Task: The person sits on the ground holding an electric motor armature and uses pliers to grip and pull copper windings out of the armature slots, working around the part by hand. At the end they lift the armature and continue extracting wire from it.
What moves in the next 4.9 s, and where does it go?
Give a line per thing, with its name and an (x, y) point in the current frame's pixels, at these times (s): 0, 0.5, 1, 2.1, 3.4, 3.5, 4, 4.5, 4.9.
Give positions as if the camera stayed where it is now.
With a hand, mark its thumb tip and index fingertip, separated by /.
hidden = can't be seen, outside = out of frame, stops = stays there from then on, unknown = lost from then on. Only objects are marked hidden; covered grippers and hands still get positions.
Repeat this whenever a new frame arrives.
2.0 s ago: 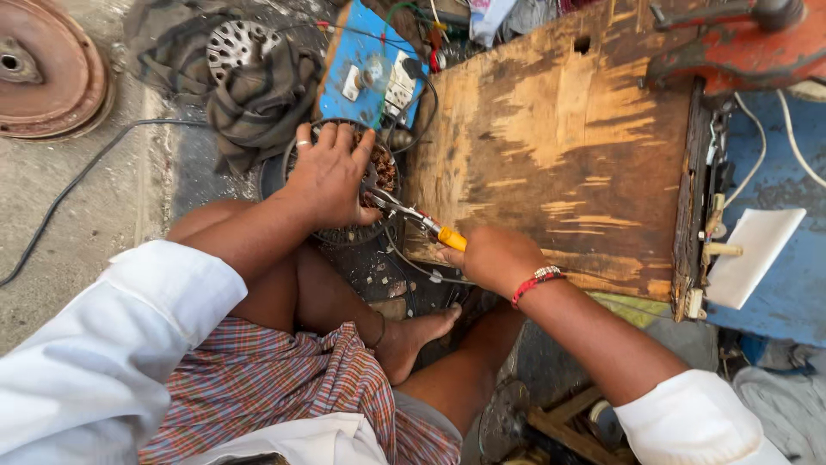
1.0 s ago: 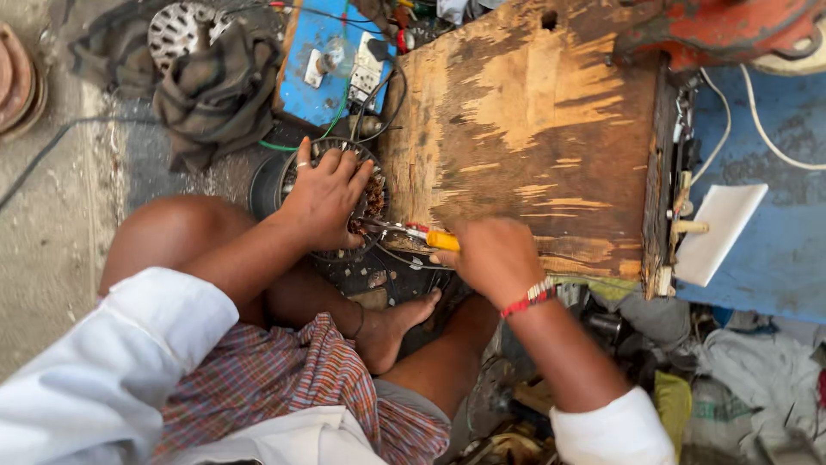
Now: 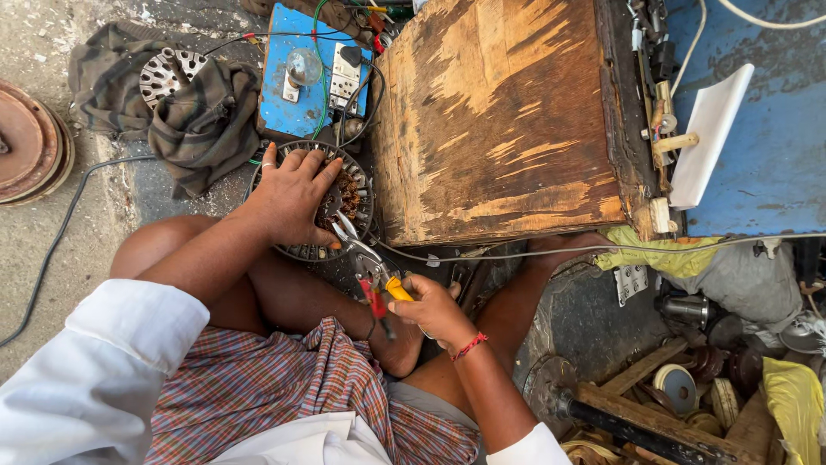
yellow-handled locking pliers: (378, 267) (385, 257) (381, 260) (387, 261) (392, 223) (391, 220) (397, 229) (390, 264) (378, 263)
left hand: (331, 251)/(335, 158) (336, 254)/(340, 156) (333, 245)/(332, 154) (341, 244)/(337, 153) (343, 233)/(329, 149) (343, 232)/(330, 146) (348, 242)/(341, 158) (344, 244)/(338, 155) (328, 241)/(335, 154)
right hand: (391, 306)/(395, 297) (399, 284)/(409, 275) (385, 289)/(389, 283) (414, 280)/(407, 278) (415, 253)/(438, 241) (416, 249)/(440, 237) (424, 256)/(440, 235) (399, 288)/(414, 276) (388, 289)/(396, 277)

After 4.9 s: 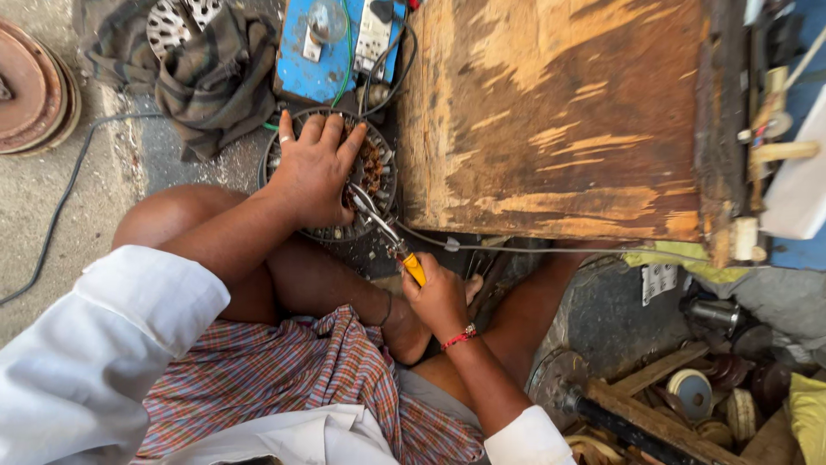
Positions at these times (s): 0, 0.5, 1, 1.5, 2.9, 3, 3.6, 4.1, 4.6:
yellow-handled locking pliers: (396, 243) (383, 225) (381, 222) (376, 218) (394, 274) (394, 275) (394, 258) (398, 262) (393, 269)
round motor armature with copper windings: (329, 176) (330, 171) (328, 167) (327, 157) (332, 203) stops
left hand: (345, 217)/(358, 122) (346, 202)/(357, 94) (343, 199)/(353, 91) (347, 205)/(356, 92) (362, 154)/(349, 142) (362, 155)/(348, 143) (360, 139)/(347, 127) (360, 141)/(346, 137) (362, 144)/(343, 138)
right hand: (404, 271)/(414, 259) (390, 249)/(405, 237) (385, 239)/(404, 228) (379, 240)/(396, 228) (398, 289)/(412, 280) (399, 292)/(411, 282) (392, 276)/(410, 269) (408, 284)/(419, 276) (383, 289)/(395, 291)

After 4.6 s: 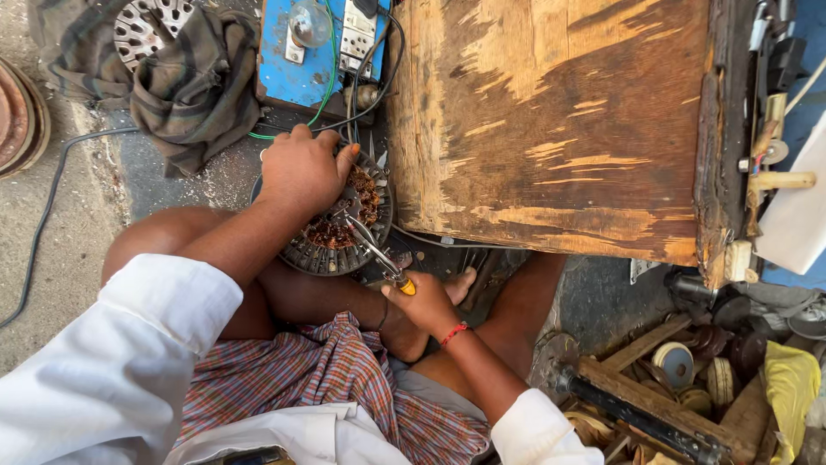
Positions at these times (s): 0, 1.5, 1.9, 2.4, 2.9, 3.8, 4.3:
yellow-handled locking pliers: (391, 269) (397, 260) (409, 253) (407, 251) (406, 255) (430, 238) (438, 276)
round motor armature with copper windings: (325, 208) (326, 208) (327, 211) (326, 211) (323, 209) (344, 217) (339, 222)
left hand: (356, 148)/(334, 141) (349, 144)/(327, 141) (349, 148)/(328, 148) (361, 175)/(341, 132) (353, 250)/(351, 157) (365, 262)/(383, 186) (362, 266)/(379, 189)
right hand: (382, 289)/(395, 290) (391, 278)/(406, 252) (411, 275)/(425, 254) (407, 273)/(420, 253) (401, 282)/(421, 276) (463, 240)/(468, 232) (430, 301)/(451, 297)

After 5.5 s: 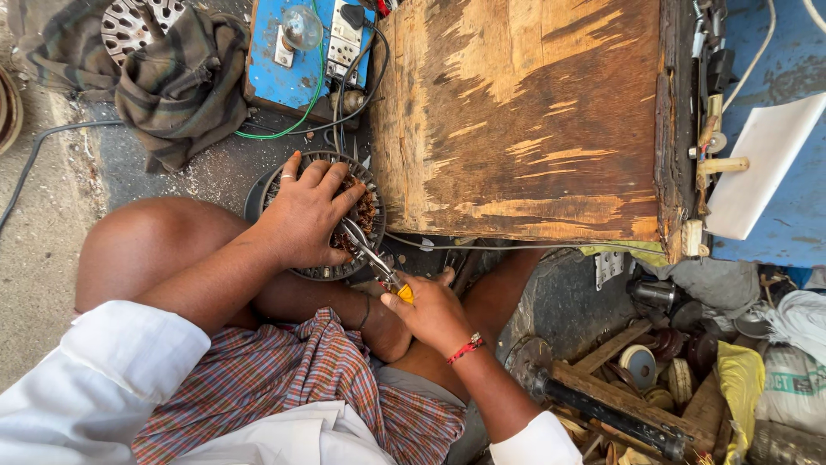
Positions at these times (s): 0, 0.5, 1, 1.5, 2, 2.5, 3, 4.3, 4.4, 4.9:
yellow-handled locking pliers: (388, 274) (429, 284) (385, 296) (372, 293) (373, 297) (363, 294) (370, 280) (378, 276) (381, 276) (404, 260)
left hand: (341, 261)/(358, 185) (341, 259)/(359, 185) (319, 260)/(352, 185) (321, 257)/(349, 183) (322, 258)/(349, 185) (326, 255)/(350, 183) (323, 251)/(350, 183) (326, 249)/(351, 180) stops
right hand: (382, 295)/(392, 271) (418, 310)/(421, 298) (380, 319)/(387, 303) (367, 311)/(379, 288) (366, 316)/(381, 295) (355, 307)/(374, 291) (363, 293)/(378, 275) (376, 300)/(388, 275) (380, 298)/(393, 273) (417, 287)/(442, 278)

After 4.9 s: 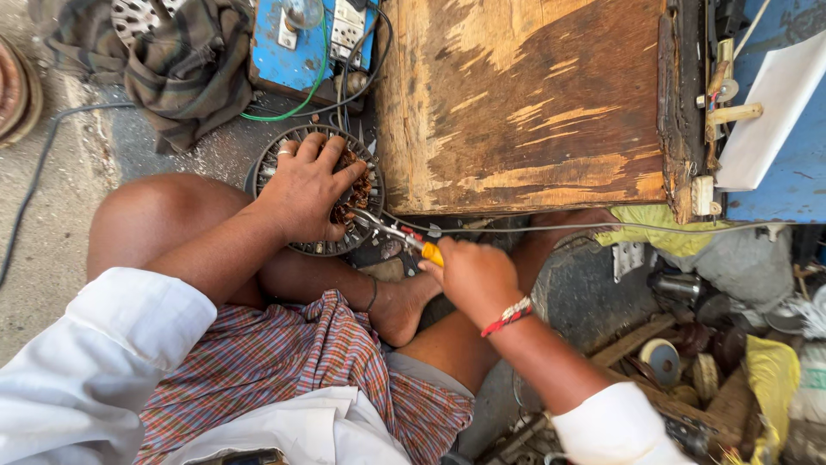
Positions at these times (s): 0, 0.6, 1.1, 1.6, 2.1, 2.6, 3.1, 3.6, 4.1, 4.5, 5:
yellow-handled locking pliers: (409, 240) (417, 238) (382, 250) (400, 233) (367, 162) (406, 206) (402, 222) (339, 155) (384, 171) (400, 230) (377, 233)
round motor armature with copper windings: (319, 191) (322, 191) (314, 185) (311, 179) (316, 177) (314, 175) (310, 178) (315, 176) (317, 174) (312, 175) (305, 174)
left hand: (335, 232)/(359, 163) (343, 231)/(363, 159) (328, 227)/(349, 153) (328, 218)/(345, 146) (334, 215)/(347, 142) (335, 212)/(346, 137) (333, 218)/(343, 142) (337, 210)/(331, 137) (339, 208)/(333, 127) (337, 209)/(331, 126) (333, 206)/(325, 126)
right hand: (422, 268)/(448, 259) (432, 258)/(454, 244) (379, 260)/(396, 252) (401, 250)/(429, 249) (396, 150)/(403, 151) (427, 222)/(444, 212) (407, 241)/(429, 237) (338, 127)/(352, 97) (410, 151)/(412, 156) (393, 243)/(418, 245) (361, 236)/(377, 231)

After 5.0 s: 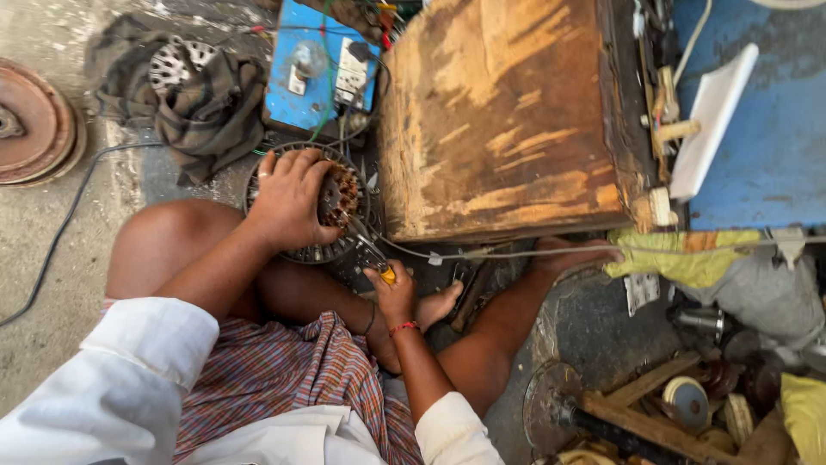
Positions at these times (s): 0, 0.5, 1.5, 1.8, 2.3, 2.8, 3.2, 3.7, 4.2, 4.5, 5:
yellow-handled locking pliers: (378, 260) (385, 254) (393, 252) (388, 248) (375, 221) (407, 256) (407, 244) (402, 236) (401, 246) stops
right hand: (362, 262)/(378, 259) (367, 264)/(389, 260) (385, 267)/(404, 264) (374, 255)/(394, 249) (357, 219)/(358, 220) (398, 273)/(411, 263) (412, 262)/(430, 250) (415, 258)/(432, 239) (406, 270)/(425, 241) (407, 268)/(424, 251) (400, 271)/(428, 268)

